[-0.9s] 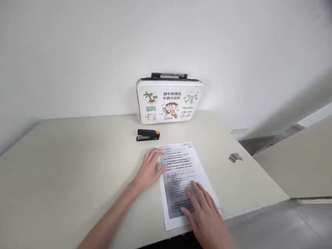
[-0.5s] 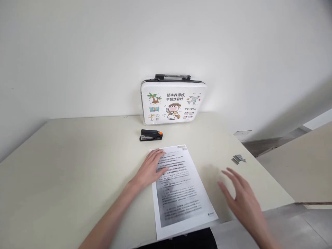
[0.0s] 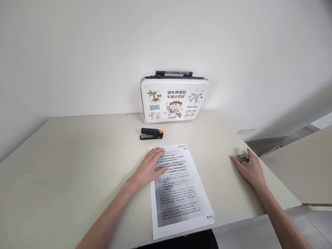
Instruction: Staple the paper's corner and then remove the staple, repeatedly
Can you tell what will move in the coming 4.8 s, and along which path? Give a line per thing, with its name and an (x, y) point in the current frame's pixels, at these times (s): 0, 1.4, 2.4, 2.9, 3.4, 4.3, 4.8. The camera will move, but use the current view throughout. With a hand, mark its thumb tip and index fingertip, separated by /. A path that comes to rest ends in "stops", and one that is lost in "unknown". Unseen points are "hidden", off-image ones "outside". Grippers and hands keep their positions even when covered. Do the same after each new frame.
printed paper sheets: (177, 185) (177, 185) (177, 185) (177, 185) (177, 185) (177, 185) (163, 183)
pile of staple strips: (242, 159) (172, 139) (172, 141) (170, 139) stops
left hand: (167, 168)/(167, 153) (162, 171)/(162, 158) (161, 169)/(161, 157) (156, 159)/(157, 156) (156, 159)/(157, 156) (155, 158)/(157, 155) (152, 157)/(154, 154)
right hand: (232, 157)/(247, 148) (174, 125)/(165, 131) (174, 129)/(170, 135) (179, 128)/(175, 133) (182, 133)/(180, 138) (185, 136)/(183, 137) (196, 148)/(192, 149)

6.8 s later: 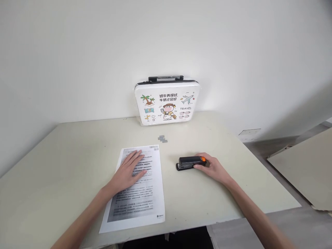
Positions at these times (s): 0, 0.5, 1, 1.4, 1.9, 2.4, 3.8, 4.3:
left hand: (144, 171)/(145, 156) (159, 169)/(163, 161) (181, 169)/(180, 163) (174, 168)/(173, 165) (162, 146)/(163, 145) (167, 143)/(166, 145) (173, 166)/(173, 165) (171, 169)/(170, 166)
right hand: (195, 166)/(194, 159) (204, 155)/(195, 155) (202, 155)/(194, 155) (193, 166)/(193, 161) stops

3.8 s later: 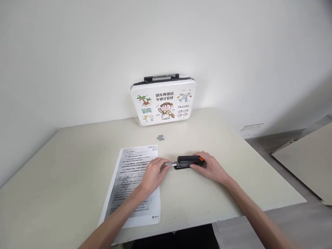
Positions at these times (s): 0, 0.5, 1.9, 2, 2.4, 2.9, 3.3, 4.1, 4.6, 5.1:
printed paper sheets: (134, 181) (134, 181) (134, 181) (134, 181) (134, 181) (139, 187) (153, 207) (154, 215) (150, 213) (150, 213)
black stapler with orange button: (189, 162) (189, 162) (189, 163) (190, 163) (189, 164) (189, 164) (190, 163) (187, 165) (184, 167) (184, 167)
left hand: (171, 166)/(172, 164) (170, 168)/(169, 166) (182, 170)/(176, 168) (182, 169)/(176, 168) (170, 159)/(168, 158) (150, 149)/(147, 151) (162, 163)/(159, 161) (174, 193)/(179, 177) (178, 192)/(181, 177) (178, 191)/(181, 176)
right hand: (192, 165)/(192, 159) (192, 164)/(192, 158) (193, 165)/(193, 161) (193, 165)/(193, 161) (193, 165)/(193, 160) (193, 166)/(192, 161) (193, 166)/(193, 161) (186, 153)/(184, 156) (177, 152)/(176, 156) (177, 153)/(177, 157)

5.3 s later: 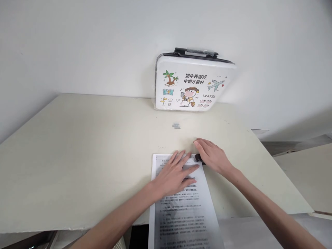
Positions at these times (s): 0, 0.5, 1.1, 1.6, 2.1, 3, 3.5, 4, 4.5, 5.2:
printed paper sheets: (181, 203) (181, 203) (181, 203) (181, 203) (181, 203) (174, 194) (162, 179) (160, 183) (160, 182) (186, 175)
black stapler with orange button: (202, 158) (200, 158) (200, 157) (214, 167) (225, 173) (226, 175) (226, 176) (226, 176) (226, 176) (240, 178)
left hand: (197, 182)/(200, 167) (197, 181)/(200, 167) (194, 181)/(198, 168) (185, 176)/(188, 165) (184, 171)/(189, 162) (147, 183)/(150, 161) (138, 164)/(133, 147) (139, 173)/(138, 156) (129, 190)/(131, 171) (163, 186)/(168, 173)
right hand: (197, 144)/(194, 148) (197, 146)/(192, 143) (200, 145)/(194, 146) (224, 157)/(219, 168) (242, 171)/(229, 169) (246, 171)/(234, 169) (245, 171)/(232, 170) (242, 172)/(229, 169) (237, 174)/(228, 171) (240, 181)/(240, 174)

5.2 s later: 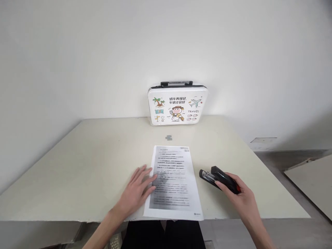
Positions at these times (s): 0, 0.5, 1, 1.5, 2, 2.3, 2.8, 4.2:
printed paper sheets: (172, 178) (224, 162) (226, 163) stops
black stapler with orange button: (219, 180) (237, 187) (219, 181) (176, 160) (173, 158) (173, 159) (172, 160) (172, 161)
left hand: (154, 187)/(159, 176) (212, 172)/(211, 163) (192, 174)/(196, 164) (155, 157)/(157, 156) (152, 156)/(154, 155) (145, 155)/(146, 152) (143, 153)/(148, 153) (153, 160)/(156, 159)
right hand: (218, 182)/(222, 177) (235, 188)/(240, 184) (218, 182)/(221, 177) (174, 163)/(175, 157) (184, 151)/(179, 151) (184, 151)/(180, 151) (173, 164)/(175, 161) (180, 166)/(171, 166)

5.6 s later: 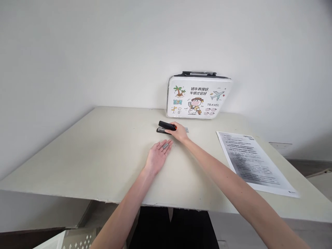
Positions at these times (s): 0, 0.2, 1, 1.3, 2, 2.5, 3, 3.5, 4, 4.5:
single staple strip: (165, 146) (166, 146) (264, 149) (270, 151) (283, 156) stops
left hand: (161, 143)/(166, 140) (162, 142)/(166, 139) (177, 143)/(183, 146) (175, 145)/(181, 148) (151, 162)/(153, 162) (150, 164)/(152, 164) (150, 165)/(151, 164) (149, 164)/(150, 163) (148, 162)/(149, 162) (147, 161)/(150, 162)
right hand: (165, 130)/(168, 126) (170, 132)/(169, 128) (265, 148)/(263, 149) (277, 152)/(275, 152) (236, 172)/(229, 172) (224, 178)/(219, 178) (225, 180)/(219, 178) (227, 180)/(221, 177) (228, 179)/(221, 177) (229, 178)/(222, 175)

